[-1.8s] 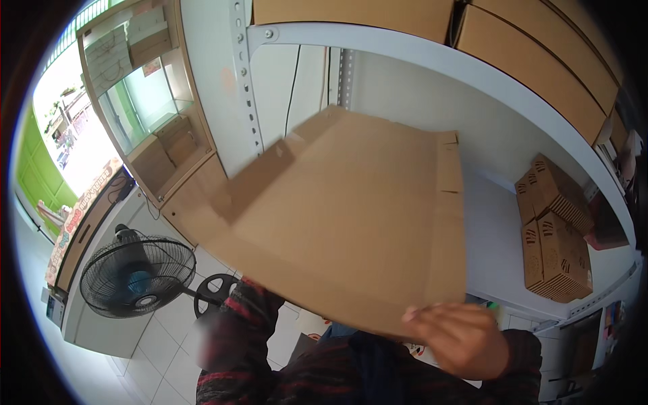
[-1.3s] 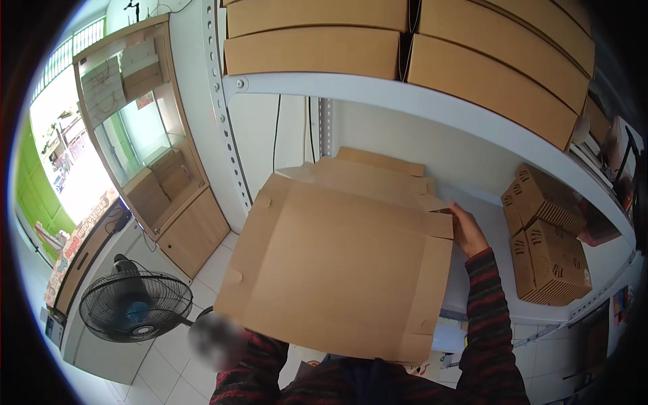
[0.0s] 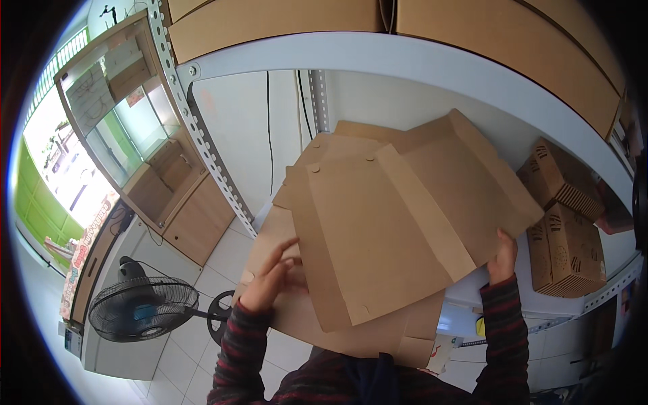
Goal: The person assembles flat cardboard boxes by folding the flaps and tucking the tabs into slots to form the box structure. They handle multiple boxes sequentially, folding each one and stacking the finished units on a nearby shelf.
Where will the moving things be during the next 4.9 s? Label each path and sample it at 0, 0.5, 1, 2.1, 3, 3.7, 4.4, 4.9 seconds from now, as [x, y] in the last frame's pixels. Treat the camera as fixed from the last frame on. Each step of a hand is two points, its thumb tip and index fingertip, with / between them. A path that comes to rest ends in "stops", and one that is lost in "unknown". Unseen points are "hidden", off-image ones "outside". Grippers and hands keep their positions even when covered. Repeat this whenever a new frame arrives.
brown cardboard box blank with donut print: [405, 218] [398, 215] [392, 209] [393, 205] [396, 201] [401, 208] [402, 210] [396, 210]
left hand: [291, 267]/[296, 243] [308, 291]/[307, 270] [311, 278]/[305, 266] [304, 270]/[282, 255] [366, 284]/[362, 251] [346, 288]/[350, 286] [345, 298]/[348, 289] [300, 273]/[292, 262]
right hand: [497, 227]/[496, 217] [504, 239]/[527, 222] [390, 283]/[386, 267] [408, 256]/[416, 252] [402, 259]/[407, 251] [445, 253]/[444, 251] [425, 249]/[425, 212] [444, 269]/[432, 222]

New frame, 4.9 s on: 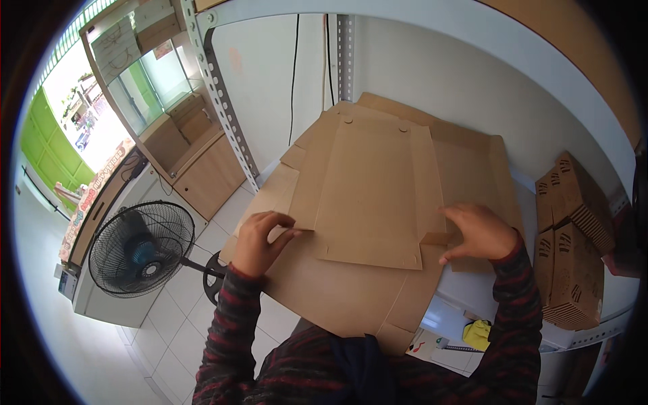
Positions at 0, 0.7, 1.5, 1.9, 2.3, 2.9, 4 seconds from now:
brown cardboard box blank with donut print: [407, 187] [409, 184] [400, 175] [399, 178] [399, 178] [396, 183] [397, 190]
left hand: [297, 233]/[290, 220] [328, 247]/[337, 245] [289, 218]/[298, 212] [289, 221]/[299, 215] [299, 226]/[310, 211] [321, 234]/[334, 223] [313, 239]/[330, 228]
right hand: [445, 262]/[442, 210] [488, 263]/[482, 228] [459, 238]/[474, 231] [469, 244]/[480, 239] [464, 240]/[477, 237] [478, 305]/[495, 274] [492, 280]/[510, 267]

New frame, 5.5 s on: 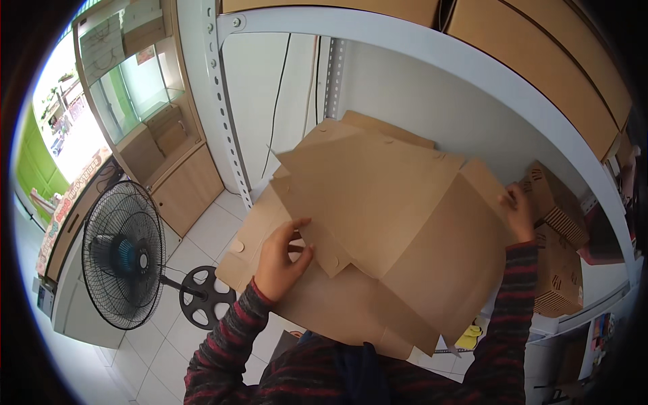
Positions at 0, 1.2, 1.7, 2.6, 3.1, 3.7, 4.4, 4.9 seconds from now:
brown cardboard box blank with donut print: [405, 223] [368, 196] [369, 178] [375, 188] [370, 186] [359, 193] [360, 193] [351, 197]
left hand: [309, 245]/[307, 217] [281, 271]/[289, 255] [287, 234]/[283, 225] [380, 267]/[384, 261] [386, 282]/[389, 281] [395, 314]/[403, 301] [383, 310]/[400, 296] [363, 295]/[371, 275]
right hand: [500, 198]/[507, 197] [458, 240]/[463, 219] [416, 276]/[422, 263] [450, 274]/[444, 262] [415, 267]/[405, 256] [445, 222]/[443, 211] [444, 224]/[436, 214] [415, 230]/[416, 205]

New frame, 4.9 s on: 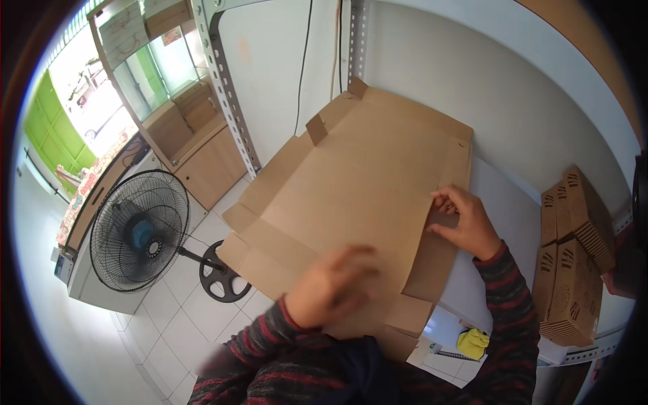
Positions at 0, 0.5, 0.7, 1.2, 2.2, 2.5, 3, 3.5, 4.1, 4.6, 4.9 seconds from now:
brown cardboard box blank with donut print: [364, 182] [363, 184] [367, 182] [366, 180] [374, 235] [375, 243] [385, 185] [383, 189] [395, 230] [366, 270] [357, 262]
left hand: [361, 292]/[372, 272] [253, 197]/[246, 187] [282, 209]/[281, 197] [289, 224]/[283, 196] [279, 228]/[272, 201] [282, 242]/[279, 229] [301, 211]/[282, 194] [302, 237]/[289, 199] [332, 267]/[326, 251] [310, 297]/[312, 283] [293, 286]/[295, 267]
right hand: [432, 227]/[435, 198] [404, 248]/[410, 229] [404, 249]/[410, 228] [405, 265]/[403, 214] [490, 285]/[460, 278] [469, 270]/[455, 261] [465, 232]/[462, 221] [456, 233]/[458, 212] [449, 296]/[458, 268] [404, 381]/[402, 355] [469, 309]/[478, 296]

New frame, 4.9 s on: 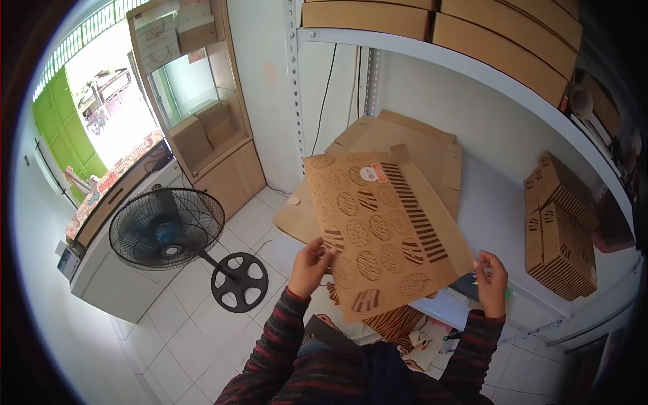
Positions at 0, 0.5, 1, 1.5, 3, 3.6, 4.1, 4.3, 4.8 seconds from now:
brown cardboard box blank with donut print: [385, 228] [394, 215] [407, 206] [411, 190] [407, 190] [411, 186] [411, 184] [413, 184] [406, 190]
left hand: [334, 250]/[334, 238] [341, 229]/[342, 210] [355, 273]/[376, 225] [336, 211]/[340, 208] [390, 252]/[405, 239] [405, 226]/[407, 225] [420, 214]/[414, 212] [409, 228]/[409, 223] [366, 236]/[376, 207]
right hand: [476, 264]/[482, 254] [460, 285]/[472, 264] [457, 277]/[467, 249] [466, 242]/[464, 229] [475, 258]/[481, 259] [477, 270]/[479, 267] [470, 267]/[474, 264] [470, 270]/[474, 266] [479, 271]/[484, 267]

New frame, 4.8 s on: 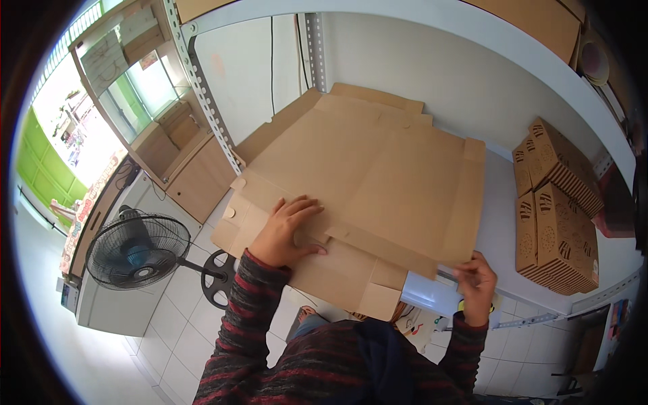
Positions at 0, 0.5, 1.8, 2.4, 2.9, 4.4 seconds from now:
brown cardboard box blank with donut print: [354, 182] [370, 182] [373, 179] [393, 181] [353, 191] [341, 185]
left hand: [314, 242]/[320, 207] [326, 208]/[318, 201] [343, 230]/[344, 228] [315, 234]/[320, 214] [310, 315]/[286, 281] [320, 276]/[324, 248]
right hand: [455, 271]/[462, 267] [476, 270]/[483, 266] [491, 259]/[493, 246] [471, 251]/[484, 223] [367, 339]/[361, 283] [436, 242]/[452, 218]

